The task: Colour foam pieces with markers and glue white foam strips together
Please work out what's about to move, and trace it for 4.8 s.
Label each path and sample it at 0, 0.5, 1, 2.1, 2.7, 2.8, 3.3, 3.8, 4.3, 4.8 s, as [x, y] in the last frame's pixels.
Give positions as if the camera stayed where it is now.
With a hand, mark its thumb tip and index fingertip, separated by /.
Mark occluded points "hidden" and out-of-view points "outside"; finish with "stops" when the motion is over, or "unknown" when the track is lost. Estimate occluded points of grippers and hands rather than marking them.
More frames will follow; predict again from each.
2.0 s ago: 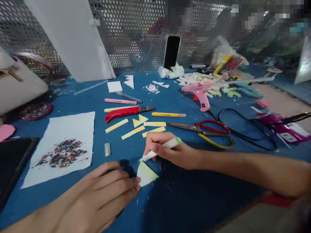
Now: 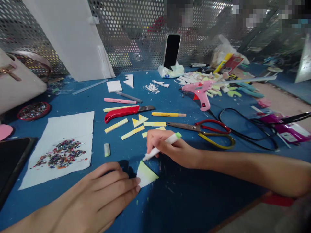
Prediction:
white marker with green end: [162, 146] [164, 149] [166, 153] [164, 151] [165, 152] [164, 150] [162, 149] [174, 140] [175, 135] [167, 152]
left hand: [127, 204]/[143, 194] [126, 203]/[142, 194] [127, 205]/[141, 195] [127, 203]/[141, 193] [126, 203]/[140, 194] [127, 203]/[141, 192] [126, 205]/[141, 195] [112, 189]/[135, 189] [111, 153]/[116, 148] [118, 162]/[118, 151]
right hand: [152, 141]/[154, 158] [151, 140]/[155, 160] [150, 143]/[158, 163] [150, 143]/[157, 161] [152, 142]/[160, 163] [151, 142]/[159, 163] [149, 148]/[155, 160] [165, 127]/[162, 141] [162, 132]/[158, 129] [155, 154]/[151, 145]

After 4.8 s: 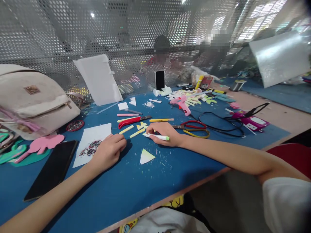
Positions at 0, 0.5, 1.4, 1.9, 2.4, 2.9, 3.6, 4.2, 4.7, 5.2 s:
white marker with green end: [157, 137] [157, 135] [148, 140] [146, 141] [143, 142] [138, 145] [143, 158] [139, 140] [130, 144] [131, 144]
left hand: [129, 149]/[129, 143] [130, 149]/[131, 144] [129, 148]/[130, 140] [131, 148]/[132, 140] [130, 148]/[130, 142] [132, 151]/[131, 146] [136, 163]/[130, 167] [127, 147]/[128, 146] [118, 146]/[121, 145] [122, 146]/[123, 145]
right hand: [150, 137]/[148, 134] [150, 134]/[148, 133] [148, 144]/[141, 145] [147, 144]/[139, 145] [147, 143]/[139, 143] [148, 145]/[138, 146] [152, 158]/[143, 161] [149, 137]/[142, 134] [157, 121]/[159, 120] [158, 119]/[157, 118]

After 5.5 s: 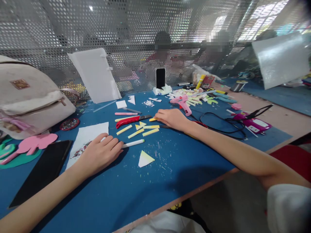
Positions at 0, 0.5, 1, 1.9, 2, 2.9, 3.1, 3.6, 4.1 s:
yellow marker: [154, 119] [144, 137] [146, 144] [146, 142] [146, 142] [149, 136] [148, 137] [149, 139] [152, 139]
left hand: [121, 149]/[121, 147] [129, 145]/[128, 141] [131, 149]/[132, 149] [131, 148]/[129, 151] [130, 147]/[129, 151] [99, 129]/[94, 129] [98, 130]/[92, 130] [113, 130]/[116, 130] [150, 96]/[149, 92]
right hand: [158, 119]/[157, 120] [148, 139]/[144, 140] [146, 148]/[142, 150] [146, 145]/[142, 145] [147, 145]/[143, 145] [149, 139]/[144, 140] [148, 139]/[143, 139] [147, 141]/[142, 141] [147, 147]/[142, 145]

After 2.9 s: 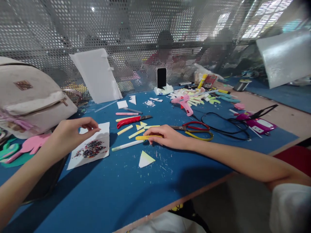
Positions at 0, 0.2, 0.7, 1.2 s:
yellow marker: [149, 137] [149, 138] [147, 140] [147, 144]
left hand: [100, 129]/[96, 129] [99, 130]/[93, 130] [113, 130]/[117, 131] [151, 96]/[150, 92]
right hand: [149, 139]/[145, 140] [149, 140]/[144, 139] [147, 142]/[143, 141] [148, 147]/[143, 145]

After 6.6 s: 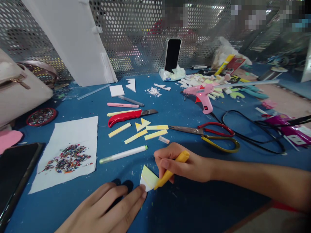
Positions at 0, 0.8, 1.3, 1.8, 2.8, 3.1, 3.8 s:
yellow marker: [172, 170] [167, 165] [167, 165] [167, 165] [172, 168] [172, 167] [168, 166]
right hand: [157, 167]/[162, 176] [157, 161]/[161, 174] [159, 161]/[161, 174] [160, 160]/[161, 174] [160, 159]/[165, 177] [160, 157]/[164, 175] [161, 161]/[161, 174]

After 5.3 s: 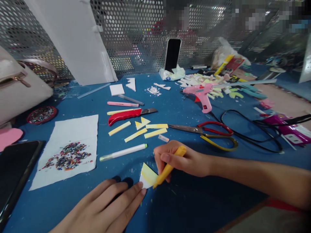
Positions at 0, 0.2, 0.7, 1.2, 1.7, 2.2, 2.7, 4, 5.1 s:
yellow marker: [170, 167] [170, 168] [164, 163] [163, 162] [169, 170] [167, 166] [163, 164] [165, 166] [169, 170]
left hand: [128, 211]/[147, 194] [129, 211]/[147, 195] [127, 212]/[147, 193] [125, 211]/[147, 195] [122, 209]/[145, 194] [122, 210]/[146, 197] [123, 207]/[144, 196] [118, 203]/[145, 195] [118, 204]/[144, 196]
right hand: [158, 159]/[161, 172] [157, 160]/[160, 174] [157, 159]/[160, 173] [157, 162]/[160, 173] [157, 160]/[160, 174] [157, 163]/[159, 173] [156, 167]/[159, 173] [156, 166]/[160, 174] [156, 164]/[159, 174]

